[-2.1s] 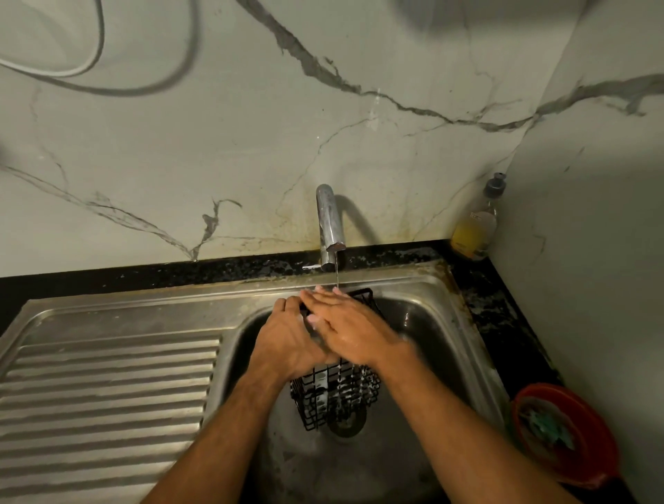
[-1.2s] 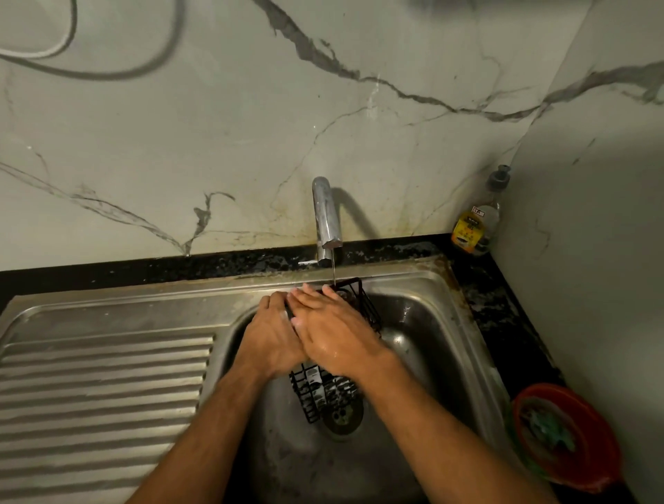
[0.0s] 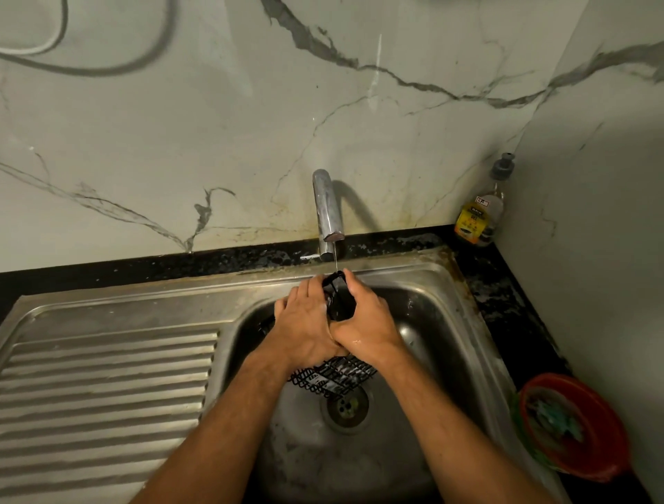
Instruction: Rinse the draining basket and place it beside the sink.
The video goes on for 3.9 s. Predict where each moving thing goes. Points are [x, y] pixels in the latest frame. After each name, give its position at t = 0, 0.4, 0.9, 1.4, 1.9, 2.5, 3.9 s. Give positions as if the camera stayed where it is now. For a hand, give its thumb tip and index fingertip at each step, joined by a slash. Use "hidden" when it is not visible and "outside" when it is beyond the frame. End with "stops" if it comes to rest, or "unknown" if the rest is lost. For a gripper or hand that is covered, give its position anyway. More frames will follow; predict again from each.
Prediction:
black wire draining basket: [334, 343] [335, 339] [335, 342] [327, 339] [336, 340] [330, 340] [346, 335]
left hand: [354, 343]/[324, 272] [331, 353]/[303, 292] [315, 360]/[291, 302] [308, 360]/[285, 298] [318, 360]/[296, 299] [345, 344]/[354, 275] [363, 343]/[337, 268]
right hand: [321, 325]/[344, 265] [320, 297]/[322, 267] [328, 293]/[327, 271] [337, 289]/[337, 269] [319, 305]/[326, 272] [334, 323]/[355, 294] [376, 319]/[363, 315]

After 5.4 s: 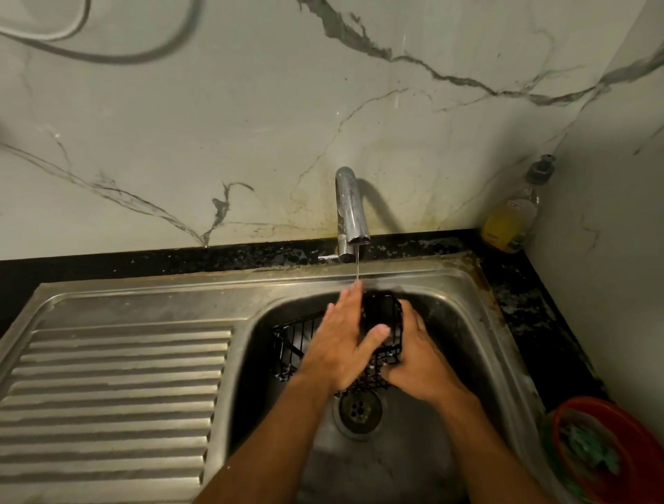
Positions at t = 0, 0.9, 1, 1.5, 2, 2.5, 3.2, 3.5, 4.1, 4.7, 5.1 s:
black wire draining basket: [340, 345] [347, 344] [356, 347] [370, 348] [366, 346] [352, 332] [364, 349] [366, 339] [365, 339] [353, 341] [355, 344]
left hand: [382, 321]/[359, 282] [368, 322]/[354, 286] [345, 324]/[329, 295] [343, 325]/[322, 292] [363, 355]/[330, 284] [327, 353]/[319, 278] [385, 333]/[350, 258] [350, 288]/[332, 264] [316, 277]/[320, 274] [325, 290]/[334, 298] [329, 291]/[343, 290]
right hand: [374, 366]/[389, 299] [386, 369]/[408, 297] [392, 373]/[413, 298] [402, 378]/[424, 313] [404, 376]/[427, 310] [385, 358]/[419, 271] [373, 372]/[396, 297] [372, 374]/[403, 304] [377, 384]/[412, 316] [389, 357]/[385, 302] [384, 324]/[387, 279]

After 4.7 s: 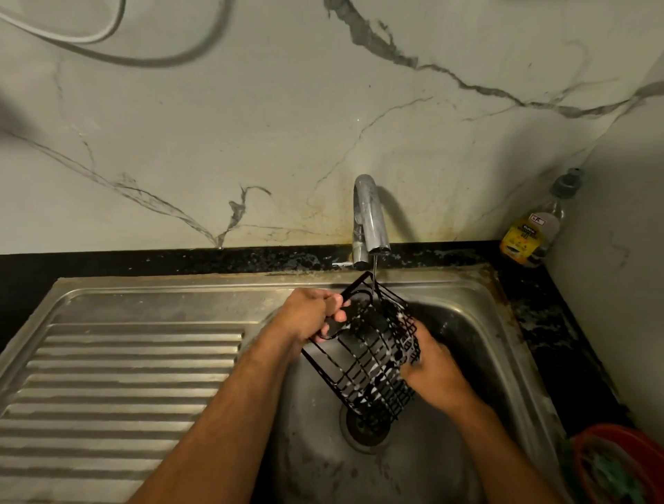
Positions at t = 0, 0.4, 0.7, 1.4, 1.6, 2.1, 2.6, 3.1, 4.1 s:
black wire draining basket: [365, 351] [367, 354] [368, 362] [369, 360] [370, 363] [359, 370] [362, 367] [370, 355] [375, 354]
left hand: [339, 298]/[347, 306] [342, 299]/[357, 298] [343, 297]/[356, 294] [341, 296]/[357, 295] [343, 302]/[360, 301] [342, 305]/[362, 309] [344, 303]/[365, 300] [338, 298]/[357, 299] [364, 314]/[362, 306]
right hand: [401, 370]/[399, 312] [398, 335]/[402, 290] [356, 333]/[344, 305] [370, 301]/[361, 288] [360, 274]/[374, 300] [367, 342]/[359, 303] [362, 307]/[366, 286] [362, 343]/[364, 283] [366, 291]/[363, 270]

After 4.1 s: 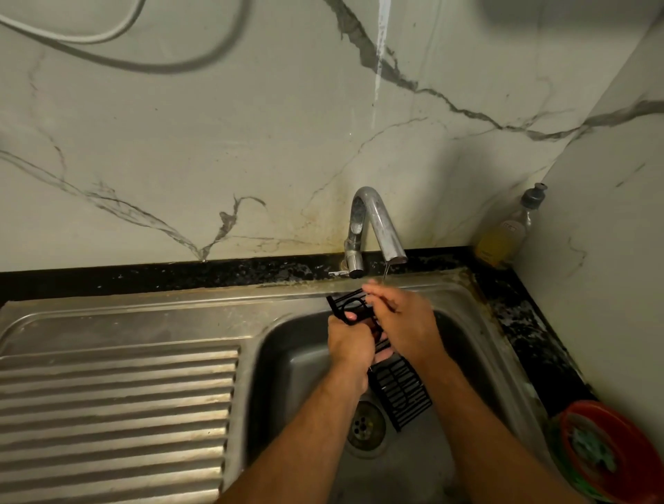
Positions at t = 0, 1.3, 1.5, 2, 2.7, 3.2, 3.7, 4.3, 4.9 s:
black wire draining basket: [382, 358] [360, 362] [353, 363] [353, 359] [348, 380] [348, 367] [341, 369] [359, 363] [371, 323]
left hand: [368, 320]/[364, 313] [320, 321]/[328, 321] [312, 327]/[321, 329] [308, 340]/[317, 335] [346, 360]/[301, 353] [330, 367]/[296, 349] [326, 378]/[298, 354] [329, 381]/[298, 343] [336, 358]/[309, 308]
right hand: [370, 298]/[365, 278] [365, 314]/[360, 303] [360, 324]/[351, 305] [376, 328]/[368, 328] [339, 351]/[328, 328] [371, 334]/[373, 312] [369, 339]/[369, 317] [367, 343]/[368, 316] [346, 329]/[346, 290]

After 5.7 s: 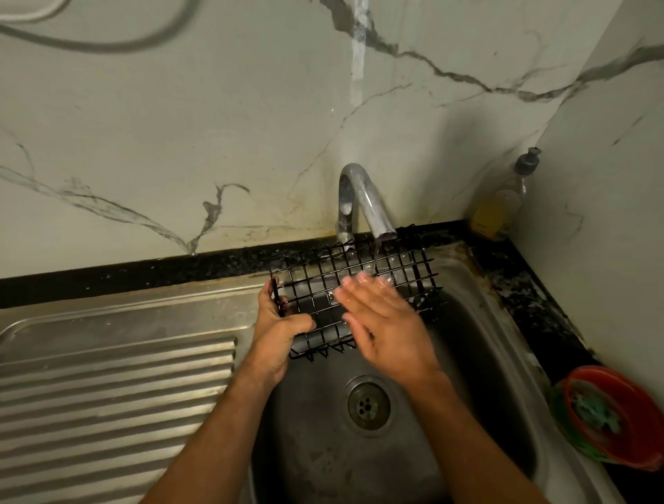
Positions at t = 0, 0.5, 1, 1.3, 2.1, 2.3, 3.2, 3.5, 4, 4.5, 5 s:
black wire draining basket: [354, 292] [355, 293] [349, 288] [346, 287] [347, 279] [346, 282] [375, 250] [367, 276] [355, 287] [341, 272] [351, 299]
left hand: [314, 330]/[290, 280] [317, 330]/[290, 284] [313, 328]/[289, 287] [312, 330]/[285, 286] [313, 319]/[281, 268] [314, 322]/[281, 273] [335, 291]/[307, 240] [322, 311]/[299, 258] [314, 325]/[288, 272] [306, 322]/[280, 279] [309, 343]/[286, 282]
right hand: [362, 302]/[361, 272] [346, 322]/[350, 289] [351, 321]/[348, 288] [349, 333]/[346, 308] [376, 325]/[374, 295] [353, 346]/[349, 315] [394, 298]/[415, 264] [380, 312]/[389, 274] [389, 315]/[388, 304] [349, 302]/[384, 251] [339, 312]/[348, 263]

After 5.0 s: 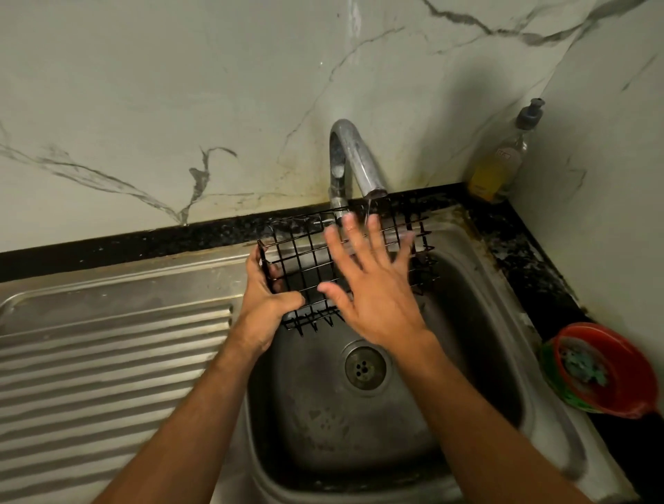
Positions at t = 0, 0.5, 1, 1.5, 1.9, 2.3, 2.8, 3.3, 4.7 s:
black wire draining basket: [344, 264] [348, 269] [354, 260] [357, 259] [373, 268] [382, 267] [380, 281] [361, 276] [345, 284]
left hand: [303, 308]/[278, 248] [316, 308]/[282, 236] [314, 296]/[289, 210] [340, 245]/[307, 214] [323, 255]/[307, 253] [334, 281]/[322, 258] [383, 265]/[354, 241] [371, 259]/[346, 231] [287, 306]/[278, 285]
right hand: [331, 275]/[340, 227] [361, 231]/[371, 197] [355, 225]/[358, 202] [331, 273]/[338, 219] [338, 299]/[336, 248] [354, 306]/[369, 226] [368, 303]/[402, 236] [353, 303]/[390, 239] [367, 256]/[409, 207]

